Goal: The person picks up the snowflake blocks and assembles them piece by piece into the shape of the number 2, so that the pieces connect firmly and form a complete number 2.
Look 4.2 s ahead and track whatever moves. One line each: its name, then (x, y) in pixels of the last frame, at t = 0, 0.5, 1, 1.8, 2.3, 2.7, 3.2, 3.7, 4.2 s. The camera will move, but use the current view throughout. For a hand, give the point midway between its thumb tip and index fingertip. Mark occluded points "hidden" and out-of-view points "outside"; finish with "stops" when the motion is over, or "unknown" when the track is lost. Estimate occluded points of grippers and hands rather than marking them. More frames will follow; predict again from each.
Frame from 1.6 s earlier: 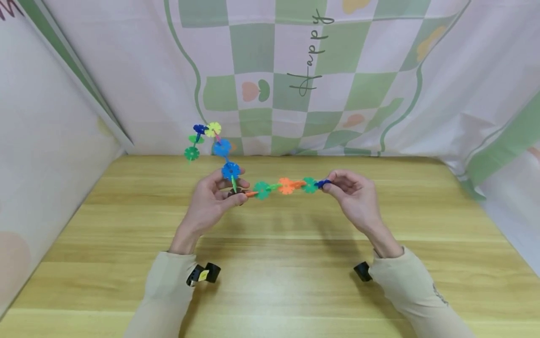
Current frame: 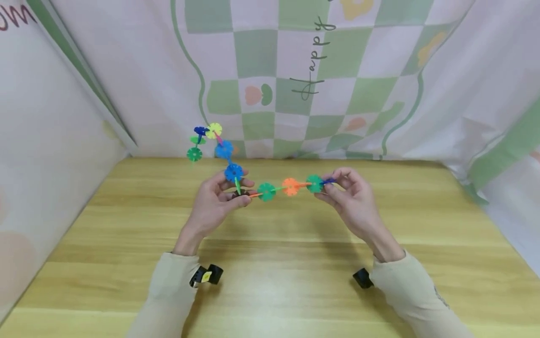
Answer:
multicolored snowflake block chain: (234, 173) (238, 179) (241, 185) (244, 191) (253, 206) (260, 224) (269, 237) (271, 244) (271, 248)
green snowflake block: (316, 184) (318, 191) (315, 198) (315, 207) (322, 224) (330, 239) (336, 258) (333, 269) (334, 276)
dark blue snowflake block: (329, 181) (331, 192) (328, 199) (328, 208) (337, 223) (346, 237) (351, 256) (350, 267) (350, 272)
left hand: (261, 186) (257, 178) (260, 184) (265, 178) (269, 184) (276, 206) (286, 222) (287, 230) (284, 232)
right hand: (338, 184) (324, 191) (322, 199) (322, 208) (330, 221) (340, 237) (345, 256) (342, 266) (344, 272)

